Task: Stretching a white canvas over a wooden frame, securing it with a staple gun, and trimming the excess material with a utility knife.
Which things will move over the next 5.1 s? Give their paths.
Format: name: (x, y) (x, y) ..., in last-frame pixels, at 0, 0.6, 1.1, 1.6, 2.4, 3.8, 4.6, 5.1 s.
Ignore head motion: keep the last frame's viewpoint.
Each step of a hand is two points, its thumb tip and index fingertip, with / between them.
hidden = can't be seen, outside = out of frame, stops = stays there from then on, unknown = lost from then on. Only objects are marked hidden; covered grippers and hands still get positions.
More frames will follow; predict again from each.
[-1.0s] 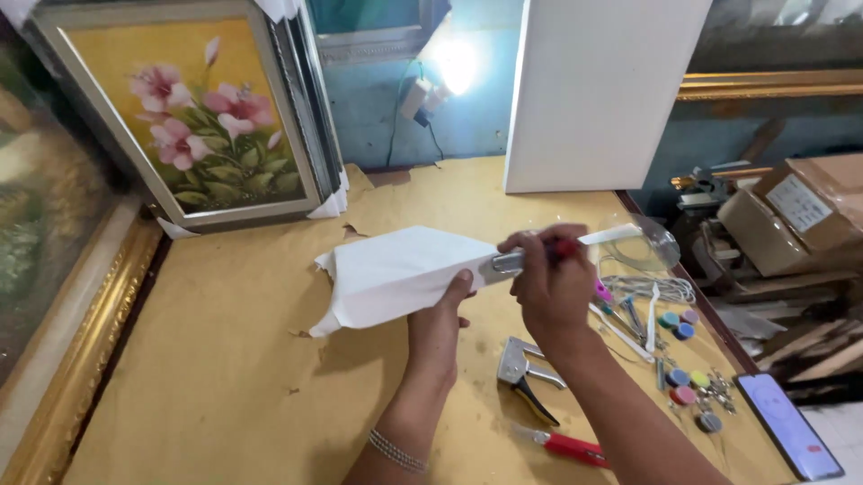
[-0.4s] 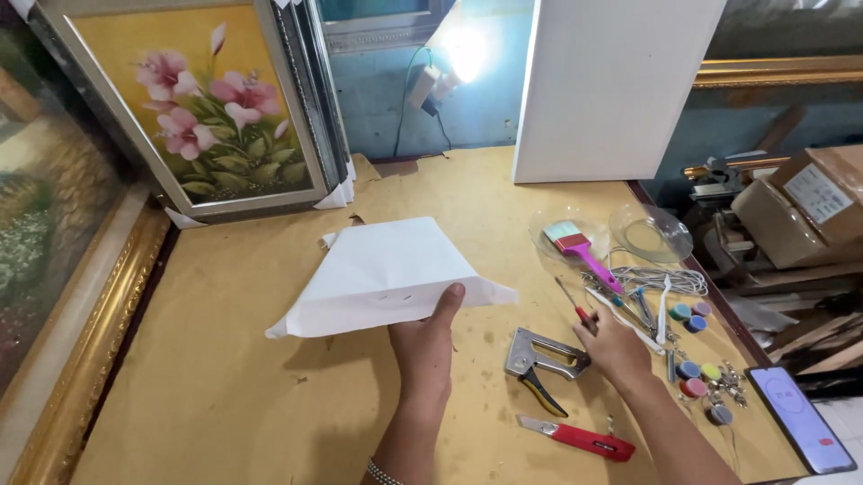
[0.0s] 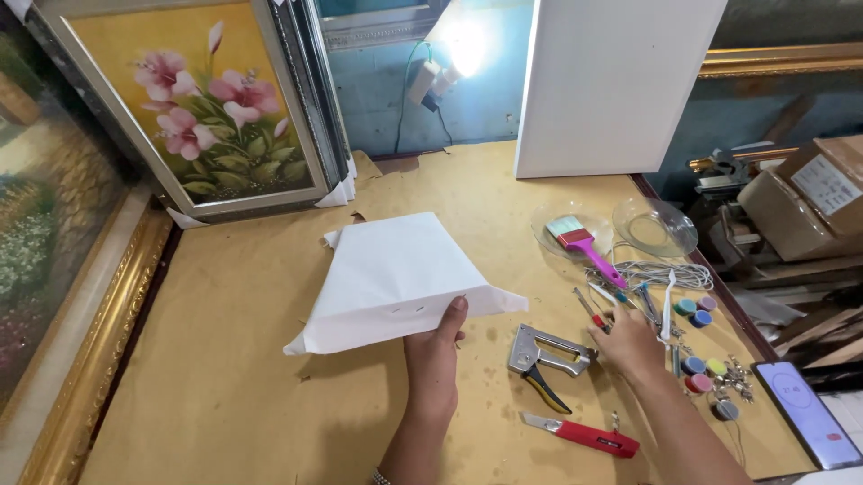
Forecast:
white canvas on wooden frame: (398, 283) (428, 270) (448, 263) (455, 267) (457, 248) (361, 282) (420, 255) (446, 257)
left hand: (459, 301)/(444, 286) (406, 312)/(398, 302) (468, 338)/(476, 303) (460, 327)/(482, 307) (488, 338)/(494, 317) (451, 341)/(455, 336) (414, 314)/(443, 309) (468, 311)/(468, 307)
right hand: (589, 325)/(605, 315) (518, 270)/(509, 287) (485, 297)/(489, 318) (502, 298)/(502, 317) (496, 318)/(510, 335) (464, 334)/(475, 347) (447, 346)/(467, 357) (471, 307)/(480, 328)

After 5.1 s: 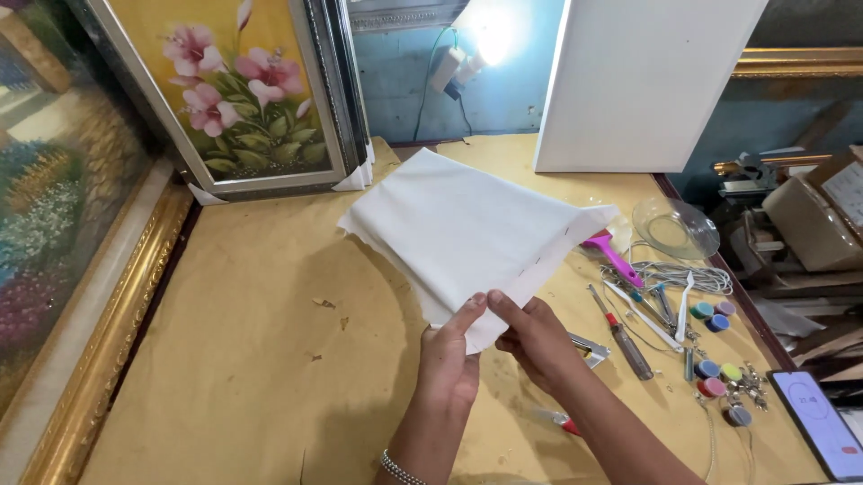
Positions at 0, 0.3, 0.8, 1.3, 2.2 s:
metal staple gun with black and yellow handle: (584, 350) (584, 350) (552, 369) (551, 337) (523, 312)
right hand: (488, 293)/(495, 315) (490, 307)/(479, 317) (506, 320)/(503, 327) (536, 354)/(548, 341) (514, 327)/(537, 338)

